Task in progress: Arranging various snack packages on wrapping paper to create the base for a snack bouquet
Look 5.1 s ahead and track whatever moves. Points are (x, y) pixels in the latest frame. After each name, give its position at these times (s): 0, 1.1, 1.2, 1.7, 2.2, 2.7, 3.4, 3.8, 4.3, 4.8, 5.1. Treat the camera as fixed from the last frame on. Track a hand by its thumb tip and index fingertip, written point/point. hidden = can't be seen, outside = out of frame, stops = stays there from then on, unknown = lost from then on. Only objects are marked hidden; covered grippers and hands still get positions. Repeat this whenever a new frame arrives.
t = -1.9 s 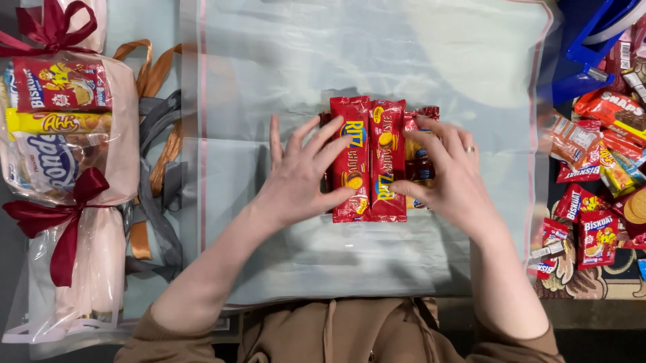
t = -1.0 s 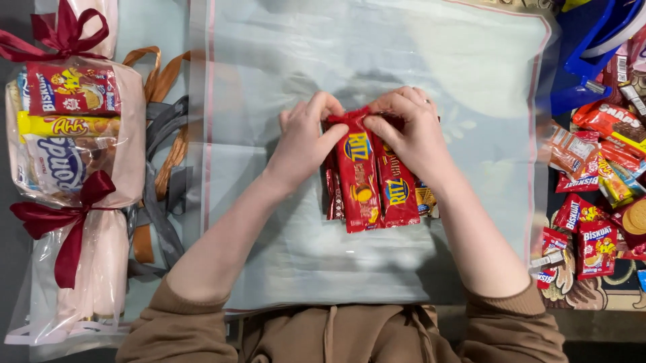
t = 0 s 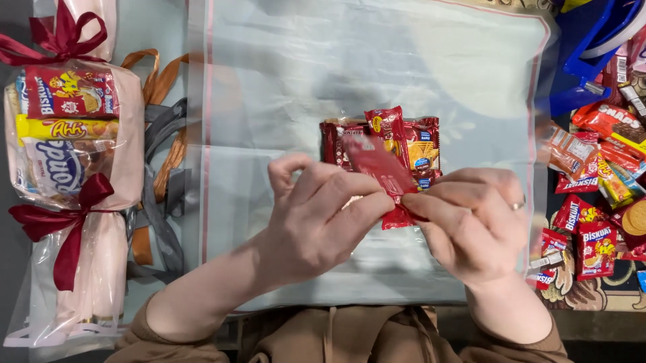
red Ritz chocolate packet: (378, 171) (387, 184) (395, 186) (382, 188) (384, 191) (442, 155) (423, 182) (420, 185) (418, 192) (423, 195) (425, 193)
left hand: (383, 198)/(384, 197) (384, 201)/(365, 135) (396, 203)/(401, 162) (415, 146)/(416, 140) (419, 164)/(420, 134) (440, 167)/(462, 142) (432, 154)/(436, 148) (435, 153)/(434, 154) (429, 155)/(436, 155) (434, 156)/(435, 147) (440, 154)/(436, 151)
right hand: (414, 209)/(408, 195) (386, 198)/(397, 181) (400, 198)/(411, 181) (418, 163)/(418, 156) (413, 171)/(418, 162) (458, 158)/(451, 157) (445, 153)/(474, 134) (444, 156)/(455, 136) (447, 160)/(445, 152) (462, 150)/(445, 143) (451, 147)/(446, 150)

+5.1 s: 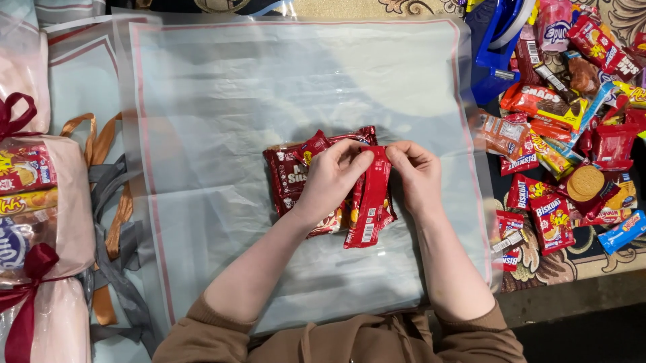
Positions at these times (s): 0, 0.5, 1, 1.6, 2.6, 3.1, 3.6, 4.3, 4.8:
red Ritz chocolate packet: (369, 197) (368, 198) (371, 197) (372, 196) (370, 193) (367, 194) (366, 195) (373, 190) (364, 171)
left hand: (371, 157)/(371, 155) (368, 161)/(364, 171) (369, 160)/(337, 170) (368, 159)/(346, 171) (368, 155)/(358, 175) (368, 155)/(354, 177) (369, 155)/(358, 176) (370, 151)/(382, 151) (333, 127)/(349, 118)
right hand: (384, 149)/(382, 152) (397, 140)/(396, 132) (510, 56)/(510, 70) (505, 87)/(506, 98) (394, 152)/(391, 156) (378, 156)/(381, 155) (376, 150)/(387, 151) (410, 150)/(392, 131) (372, 179)/(378, 169)

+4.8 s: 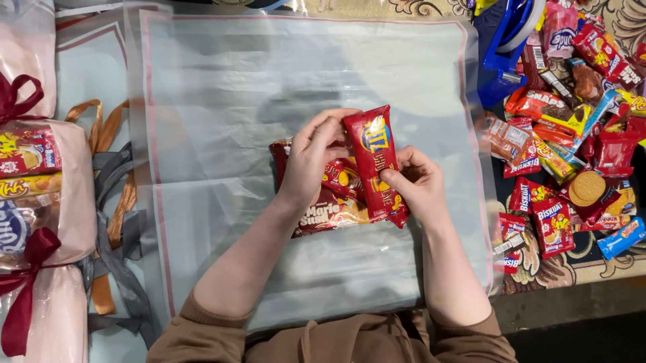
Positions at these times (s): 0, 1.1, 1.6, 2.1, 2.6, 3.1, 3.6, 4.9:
red Ritz chocolate packet: (376, 164) (291, 169) stops
red Ritz chocolate packet: (343, 178) (380, 166) (408, 203) (405, 178) (390, 176) (397, 173) (420, 172) (390, 192)
left hand: (345, 120)/(360, 112) (361, 136)/(354, 124) (390, 180)/(402, 164) (404, 181)/(402, 172) (376, 159)/(382, 155) (376, 160)/(383, 148) (419, 197)/(419, 147) (395, 169)/(396, 165)
right hand: (379, 175)/(385, 166) (388, 162)/(398, 160) (442, 183)/(450, 174) (422, 181)/(430, 174) (407, 172)/(412, 169) (405, 179)/(416, 174) (429, 154)/(452, 167) (411, 173)/(421, 172)

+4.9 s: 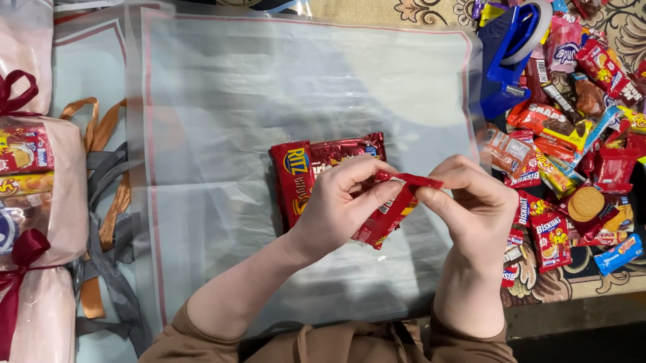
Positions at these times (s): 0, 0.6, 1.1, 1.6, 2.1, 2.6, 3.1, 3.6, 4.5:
red Ritz chocolate packet: (392, 207) (382, 213) (380, 226) (381, 205) (375, 188) (367, 185) (362, 204) (363, 193) (368, 192)
left hand: (398, 185)/(399, 181) (382, 183)/(388, 176) (372, 180)/(392, 171) (382, 177)/(389, 166) (377, 158)/(380, 146) (383, 165)/(381, 149) (376, 160)/(380, 156) (369, 152)/(372, 151) (377, 162)/(376, 158)
right hand: (414, 189)/(424, 188) (403, 184)/(407, 171) (409, 188)/(406, 179) (416, 185)/(398, 166) (399, 158)/(403, 148) (387, 162)/(396, 135) (388, 165)/(385, 160) (398, 154)/(384, 150) (389, 148)/(387, 148)

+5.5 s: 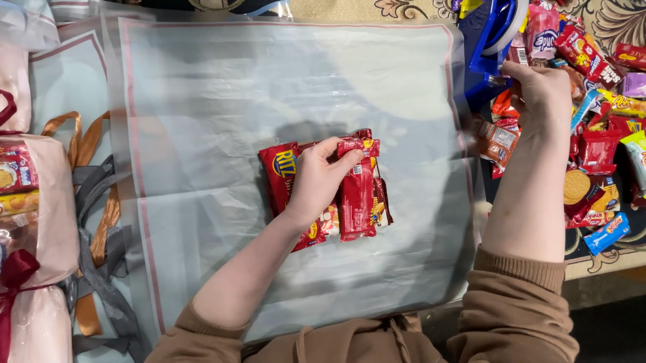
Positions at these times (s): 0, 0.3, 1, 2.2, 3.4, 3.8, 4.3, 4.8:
red Ritz chocolate packet: (357, 190) (358, 190) (358, 188) (357, 182) (366, 171) (371, 173) (370, 167) (366, 158)
left hand: (358, 152)/(338, 169) (358, 152)/(333, 169) (351, 154)/(352, 156) (351, 146)/(353, 148) (373, 160)/(371, 150) (374, 162)/(369, 153) (369, 157)/(370, 157) (359, 145)/(358, 144)
right hand: (503, 63)/(505, 74) (504, 86)/(502, 100) (484, 102)/(483, 104) (363, 143)/(365, 144) (389, 125)/(387, 130) (378, 132)/(381, 133) (408, 117)/(400, 95) (364, 140)/(371, 142)

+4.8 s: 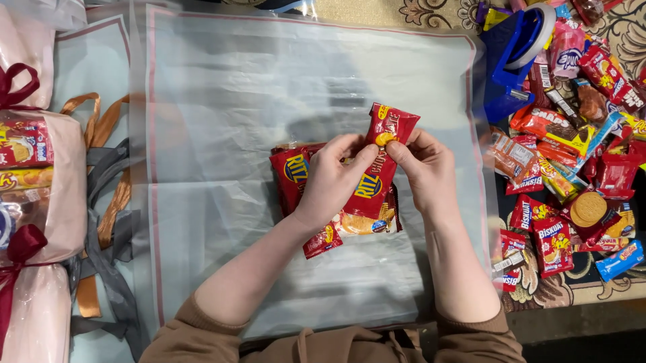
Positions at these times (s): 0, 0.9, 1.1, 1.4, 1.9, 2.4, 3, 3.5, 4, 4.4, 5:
red Ritz chocolate packet: (381, 161) (375, 160) (380, 162) (364, 158) (366, 152) (368, 153) (375, 154) (368, 175) (371, 165) (368, 166) (371, 155)
left hand: (375, 148)/(374, 147) (370, 143)/(372, 139) (368, 142)/(370, 139) (358, 133)/(357, 138) (375, 140)/(369, 136) (374, 143)/(370, 137) (373, 150)/(370, 147) (372, 157)/(369, 154) (367, 144)/(366, 144) (368, 142)/(367, 142) (370, 156)/(366, 154)
right hand: (381, 143)/(387, 145) (372, 154)/(374, 144) (372, 154)/(376, 145) (353, 175)/(354, 160) (350, 180)/(352, 169) (357, 170)/(360, 159) (375, 150)/(382, 152) (386, 143)/(391, 144) (383, 146)/(385, 142) (396, 139)/(384, 144) (377, 149)/(376, 139)

